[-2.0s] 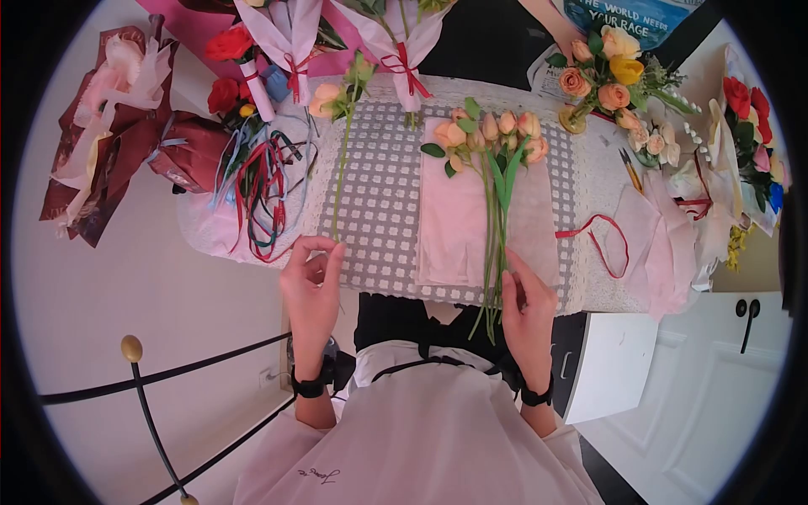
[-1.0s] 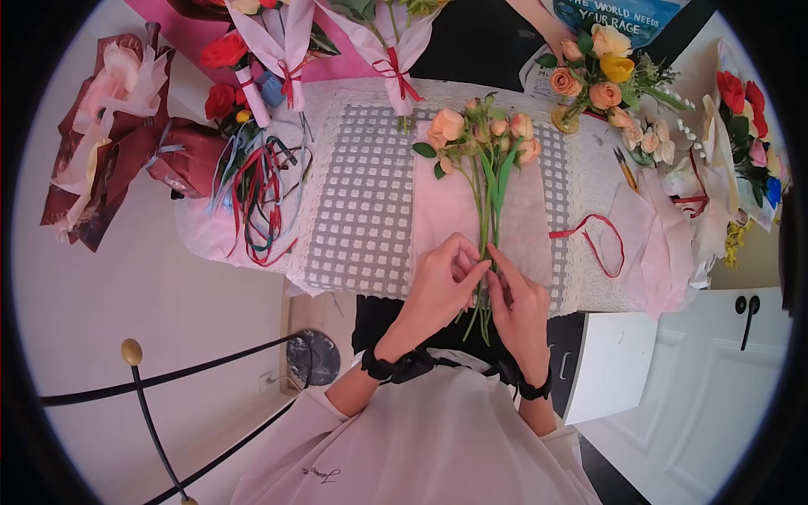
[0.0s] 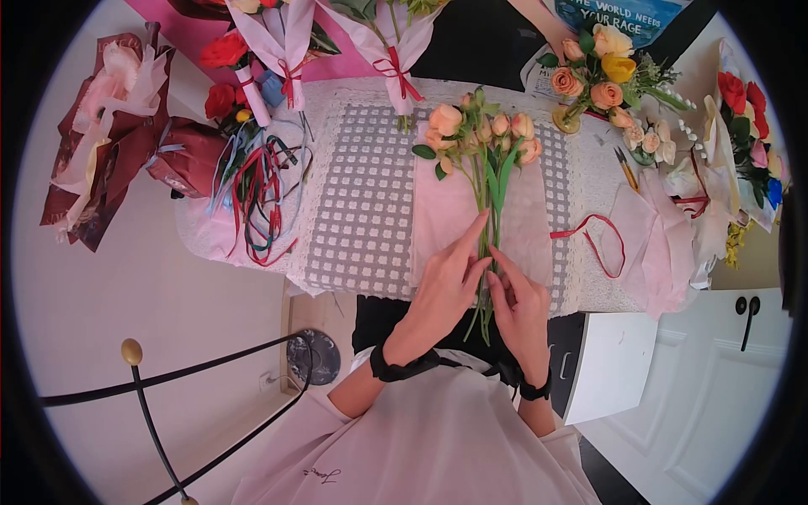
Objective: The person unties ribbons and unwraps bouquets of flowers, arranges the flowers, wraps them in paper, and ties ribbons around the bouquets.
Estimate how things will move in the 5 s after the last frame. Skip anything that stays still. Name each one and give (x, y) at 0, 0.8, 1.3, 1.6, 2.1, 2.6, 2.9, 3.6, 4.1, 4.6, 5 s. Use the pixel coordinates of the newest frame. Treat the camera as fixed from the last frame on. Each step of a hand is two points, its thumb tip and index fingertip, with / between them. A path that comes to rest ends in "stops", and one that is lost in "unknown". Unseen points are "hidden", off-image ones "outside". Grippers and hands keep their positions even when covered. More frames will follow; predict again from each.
left hand: (485, 262)/(485, 211) (477, 263)/(484, 215) (476, 271)/(483, 218) (475, 268)/(484, 217) (474, 262)/(482, 216) (476, 250)/(469, 231) (478, 247)/(467, 248) (450, 258)/(431, 241) (457, 258)/(426, 221) (454, 252)/(426, 231) (454, 261)/(440, 244)
right hand: (493, 278)/(493, 250) (491, 280)/(493, 252) (491, 280)/(493, 252) (492, 281)/(493, 253) (491, 284)/(491, 263) (521, 278)/(522, 273) (502, 281)/(510, 282) (542, 268)/(561, 262) (519, 266)/(532, 257) (517, 275)/(528, 222) (511, 276)/(513, 217)

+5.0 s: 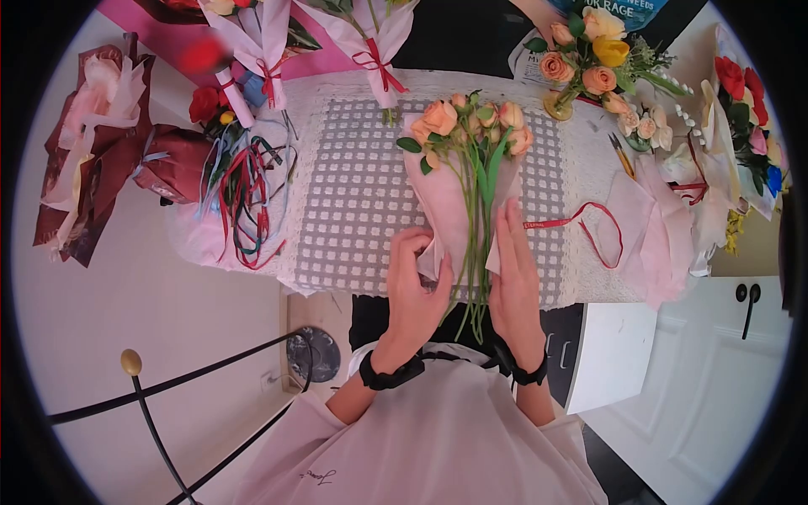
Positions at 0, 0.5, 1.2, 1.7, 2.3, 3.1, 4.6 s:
left hand: (445, 257)/(429, 240) (457, 247)/(415, 198) (454, 270)/(473, 223) (457, 268)/(481, 224) (464, 291)/(485, 249) (459, 284)/(484, 251) (445, 269)/(453, 256)
right hand: (504, 270)/(504, 210) (498, 270)/(492, 217) (494, 269)/(491, 222) (494, 275)/(491, 227) (486, 269)/(492, 250) (487, 271)/(496, 273) (479, 278)/(481, 275)

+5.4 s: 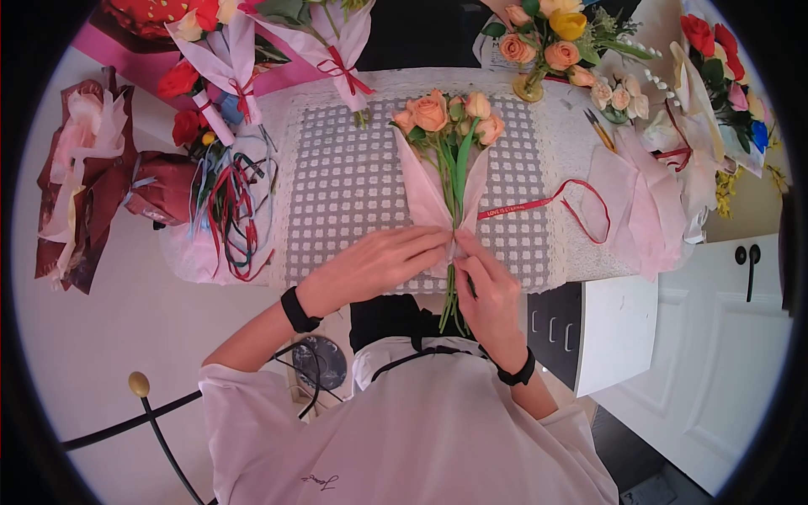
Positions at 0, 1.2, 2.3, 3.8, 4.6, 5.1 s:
bunch of peach flowers: (453, 149) (455, 148) (455, 142) (505, 124) (441, 187) (359, 165)
pink wrapping paper: (429, 199) (423, 173) (421, 159) (464, 157) (399, 239) (338, 234)
left hand: (415, 267)/(440, 248) (437, 244)/(446, 239) (452, 241)/(455, 238) (470, 232)/(457, 217) (445, 291)/(451, 305) (395, 267)/(407, 289)
right hand: (463, 265)/(463, 262) (462, 271)/(465, 268) (456, 253)/(470, 255) (463, 271)/(469, 259) (435, 335)/(429, 322) (429, 339)/(441, 330)

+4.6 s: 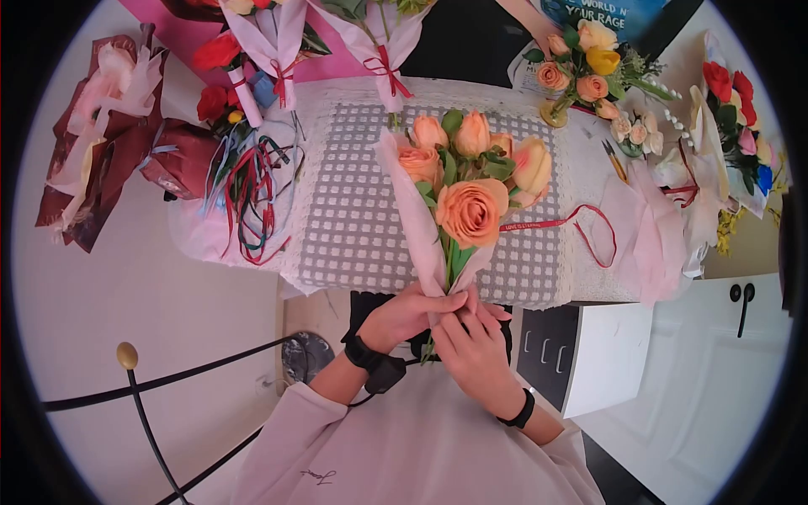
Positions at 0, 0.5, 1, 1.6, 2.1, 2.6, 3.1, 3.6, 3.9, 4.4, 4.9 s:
bunch of peach flowers: (470, 196) (391, 164) (404, 195) (418, 243) (412, 256) (418, 258) (349, 236) (400, 252) (416, 264) (412, 270) (407, 285)
pink wrapping paper: (424, 240) (367, 227) (390, 276) (460, 287) (453, 299) (455, 296) (407, 274) (443, 283) (494, 205) (406, 324) (400, 325)
left hand: (465, 294)/(468, 309) (420, 266)/(427, 289) (424, 300)/(404, 318) (453, 317)/(450, 328) (463, 323)/(456, 342) (456, 320)/(440, 348) (436, 306)/(416, 349) (443, 327)/(436, 340) (450, 334)/(439, 335) (457, 340)/(440, 350) (450, 346)/(454, 336)
right hand: (446, 338)/(443, 324) (440, 341)/(453, 333) (413, 343)/(414, 344) (426, 334)/(422, 323) (428, 336)/(429, 326) (431, 351)/(429, 341) (445, 354)/(445, 342) (428, 320)/(438, 308) (431, 309)/(448, 309) (438, 310)/(458, 298) (434, 318)/(470, 283)

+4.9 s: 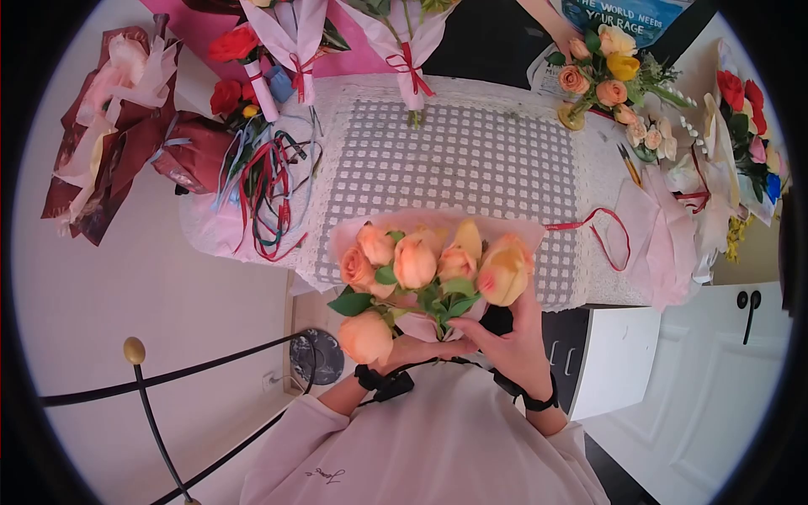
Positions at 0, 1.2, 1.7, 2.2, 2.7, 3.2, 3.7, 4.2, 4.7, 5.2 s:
bunch of peach flowers: (427, 284) (349, 206) (399, 237) (388, 250) (411, 255) (441, 264) (462, 251) (457, 239) (466, 230) (450, 228)
pink wrapping paper: (419, 324) (379, 284) (447, 259) (439, 282) (457, 286) (449, 198) (421, 294) (415, 288) (425, 269) (410, 267)
left hand: (467, 347)/(470, 337) (438, 277)/(411, 313) (451, 294)/(426, 327) (455, 314)/(418, 336) (459, 323)/(428, 340) (443, 331)/(442, 331) (465, 338)/(459, 341) (466, 336)/(460, 338) (464, 322)/(464, 326) (461, 315)/(461, 297)
right hand: (455, 318)/(492, 284) (404, 339)/(420, 320) (414, 339)/(419, 335) (426, 352)/(430, 355) (431, 363)/(432, 360) (450, 327)/(451, 319) (457, 300)/(464, 286) (460, 297)/(462, 284) (444, 305)/(454, 287) (433, 301)/(442, 289)

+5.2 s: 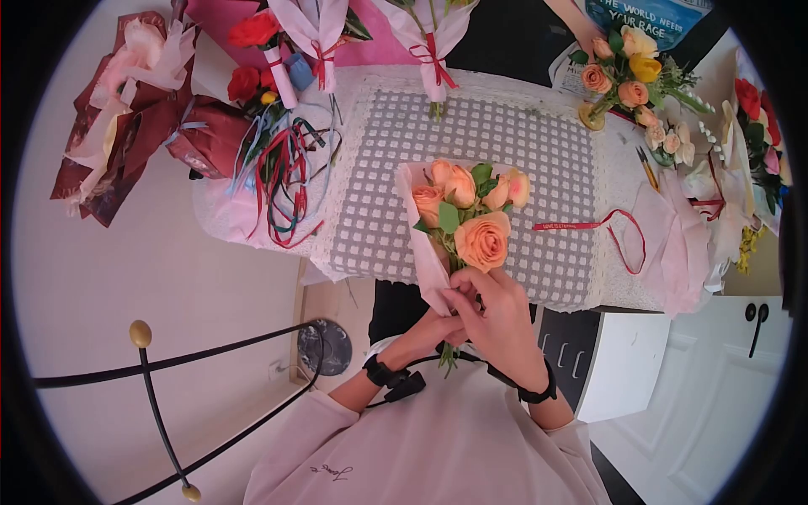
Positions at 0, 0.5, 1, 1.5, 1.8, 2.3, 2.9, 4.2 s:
bunch of peach flowers: (470, 221) (471, 215) (455, 217) (444, 227) (444, 242) (449, 259) (467, 278) (488, 276)
pink wrapping paper: (428, 259) (433, 254) (424, 259) (432, 298) (448, 178) (450, 192) (438, 219) (508, 214)
left hand: (476, 311)/(477, 293) (480, 306)/(478, 309) (469, 298)/(467, 296) (470, 306)/(471, 308) (464, 314)/(464, 319) (469, 316)/(463, 318) (465, 320)/(458, 323) (465, 363)/(473, 353)
right hand: (450, 295)/(460, 282) (455, 291)/(463, 284) (448, 299)/(456, 294) (451, 297)/(463, 296) (452, 303)/(473, 301) (451, 303)/(449, 285) (473, 308)/(474, 305) (446, 359)/(445, 332)

